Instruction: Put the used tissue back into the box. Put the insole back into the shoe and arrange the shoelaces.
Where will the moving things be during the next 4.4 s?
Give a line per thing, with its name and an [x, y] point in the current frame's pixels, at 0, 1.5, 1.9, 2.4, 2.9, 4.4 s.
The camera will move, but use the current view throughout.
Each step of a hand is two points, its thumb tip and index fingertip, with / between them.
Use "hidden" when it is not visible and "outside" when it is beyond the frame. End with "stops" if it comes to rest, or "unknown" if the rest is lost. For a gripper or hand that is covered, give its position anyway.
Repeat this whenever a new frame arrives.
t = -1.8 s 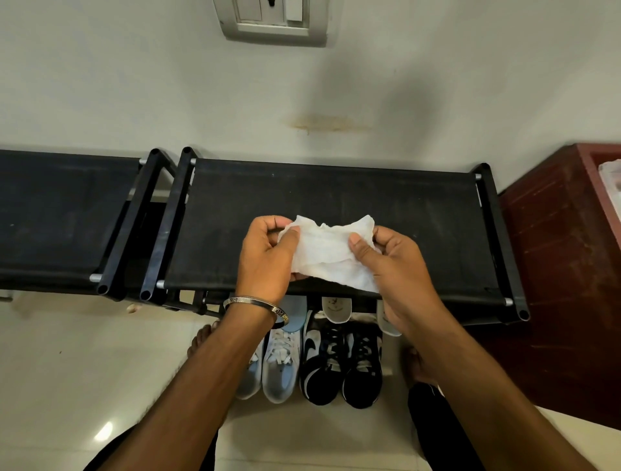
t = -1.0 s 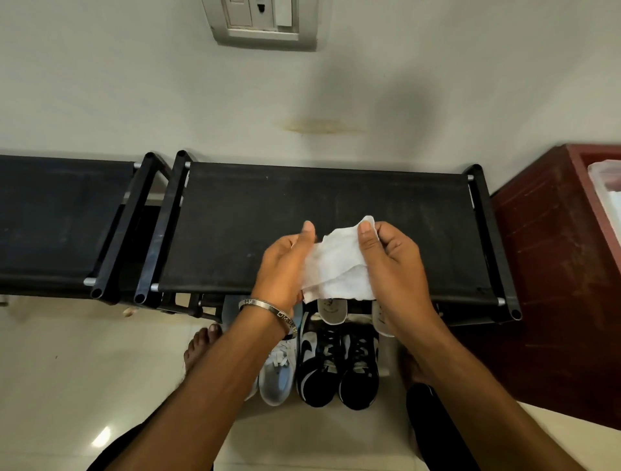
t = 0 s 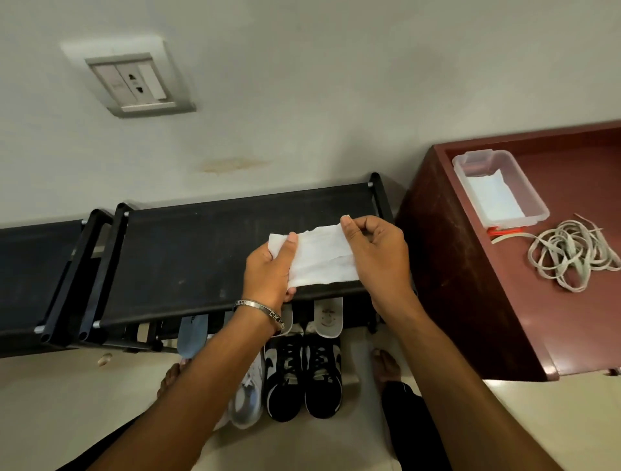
white tissue: [318, 256] [504, 183] [503, 189] [503, 194] [513, 196] [495, 197]
left hand: [292, 233]/[297, 253] [479, 155]/[494, 163] [483, 162]/[496, 159] [490, 170]/[498, 162] [507, 205]/[503, 178] [298, 212]/[289, 194]
right hand: [345, 215]/[340, 231] [508, 198]/[523, 192] [510, 199]/[526, 194] [521, 207]/[528, 196] [506, 213]/[501, 201] [334, 199]/[345, 182]

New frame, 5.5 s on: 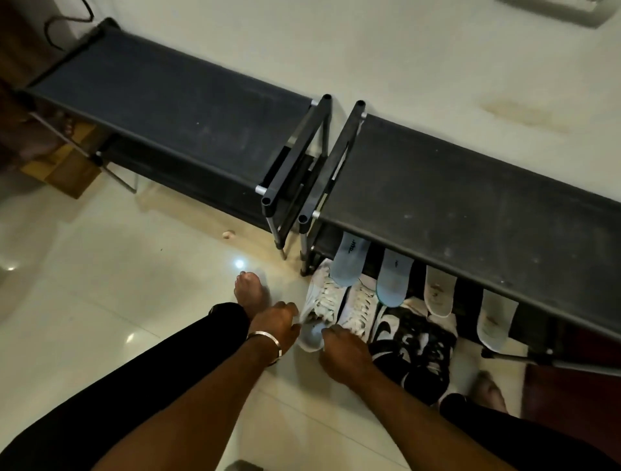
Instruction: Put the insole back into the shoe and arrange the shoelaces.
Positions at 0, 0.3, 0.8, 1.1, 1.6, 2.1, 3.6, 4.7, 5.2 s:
white lace-up sneaker: [322, 304] [322, 302] [322, 303] [314, 309] [301, 341] [299, 396] [388, 152] [368, 168] [369, 166]
left hand: [301, 324]/[295, 311] [306, 330]/[298, 316] [297, 325]/[297, 320] [285, 332]/[281, 328] [269, 367]/[254, 359] [260, 403]/[245, 386] [360, 176]/[343, 181] [363, 153]/[364, 149] [365, 155]/[364, 146]
right hand: [329, 351]/[323, 334] [319, 356]/[309, 335] [310, 344]/[305, 341] [293, 361]/[292, 353] [264, 418]/[272, 406] outside [362, 209]/[358, 203] [392, 177]/[375, 140] [378, 157]/[376, 149]

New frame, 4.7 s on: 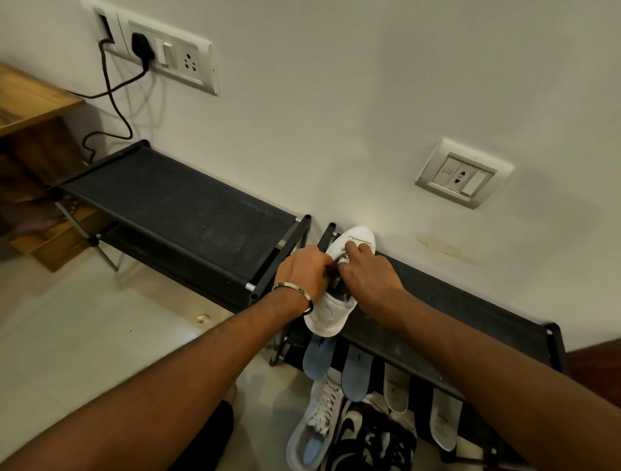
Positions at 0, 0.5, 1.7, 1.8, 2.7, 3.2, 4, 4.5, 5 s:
white lace-up sneaker: [337, 282] [338, 281] [353, 285] [351, 285] [351, 285] [351, 285] [358, 284] [345, 282] [347, 282]
left hand: [334, 268]/[334, 265] [335, 270]/[334, 262] [419, 157]/[417, 179] [418, 142]/[417, 164] [361, 208]/[372, 213] [364, 227]/[378, 234] [346, 258]/[352, 271] [353, 254]/[348, 264] [349, 260]/[348, 262]
right hand: [354, 287]/[342, 259] [344, 273]/[343, 266] [353, 235]/[348, 241] [362, 205]/[354, 225] [386, 220]/[373, 229] [403, 215]/[350, 234] [359, 244]/[359, 258] [342, 286]/[341, 264] [352, 282]/[341, 271]

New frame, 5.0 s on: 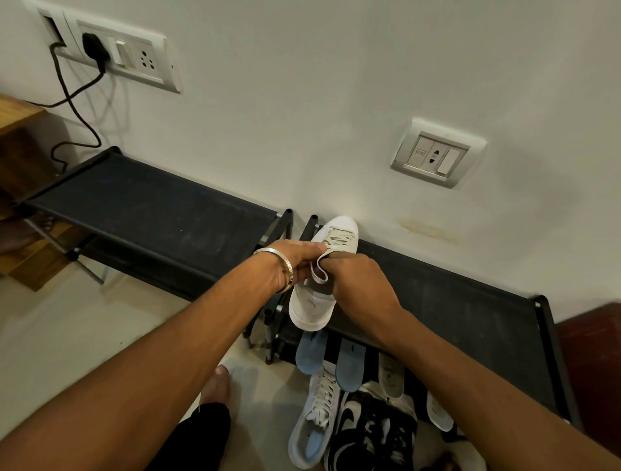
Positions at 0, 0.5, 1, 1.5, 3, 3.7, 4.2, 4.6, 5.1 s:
left hand: [328, 252]/[328, 253] [325, 257]/[329, 249] [324, 259]/[325, 256] [323, 247]/[330, 248] [332, 229]/[341, 250] [339, 223]/[344, 244] [323, 287]/[313, 261] [324, 306]/[310, 269] [309, 364]/[303, 364]
right hand: [331, 274]/[320, 263] [342, 246]/[342, 240] [320, 279]/[319, 269] [319, 282]/[322, 267] [323, 281]/[313, 269] [312, 307]/[306, 276] [327, 318]/[351, 276] [314, 317]/[328, 275] [338, 365]/[338, 352]

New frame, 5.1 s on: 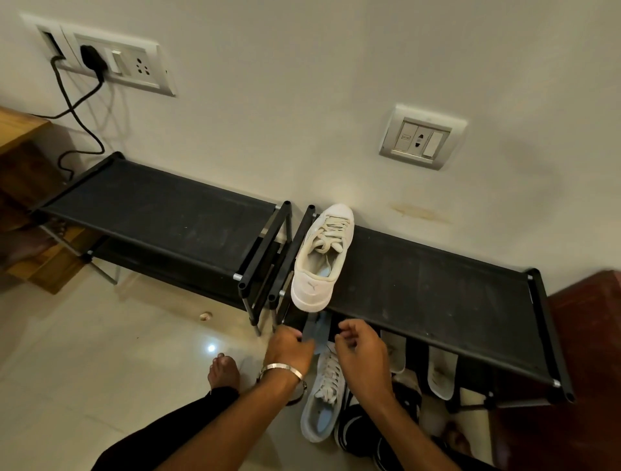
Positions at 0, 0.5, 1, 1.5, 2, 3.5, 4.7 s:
white lace-up sneaker: [324, 396] [327, 390] [327, 389] [324, 391] [316, 412] [375, 315] [376, 273]
left hand: [312, 341]/[306, 342] [313, 391]/[304, 378] [314, 410]/[305, 408] [301, 403]/[301, 405] [286, 439]/[284, 441] [350, 314]/[339, 322] [346, 264]/[345, 262]
right hand: [339, 341]/[338, 329] [342, 398]/[344, 391] [336, 404]/[339, 395] [336, 398]/[341, 389] [318, 431]/[333, 415] [391, 302]/[405, 293] [385, 260]/[394, 257]

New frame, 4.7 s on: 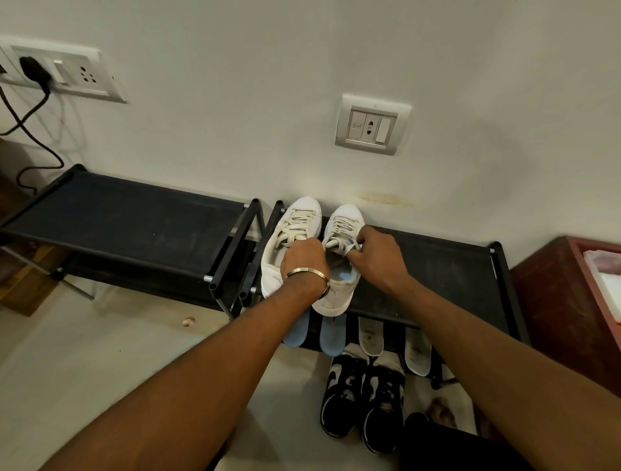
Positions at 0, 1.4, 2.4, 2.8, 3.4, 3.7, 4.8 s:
left hand: [311, 255]/[311, 253] [335, 243]/[340, 253] [311, 176]/[322, 182] [362, 165]/[369, 175] [362, 173]/[368, 169] [352, 172]/[362, 178] [335, 270]/[337, 269]
right hand: [349, 248]/[357, 244] [346, 241]/[345, 244] [352, 163]/[344, 177] [362, 106]/[354, 124] [363, 177]/[357, 179] [361, 189]/[339, 205] [336, 260]/[339, 265]

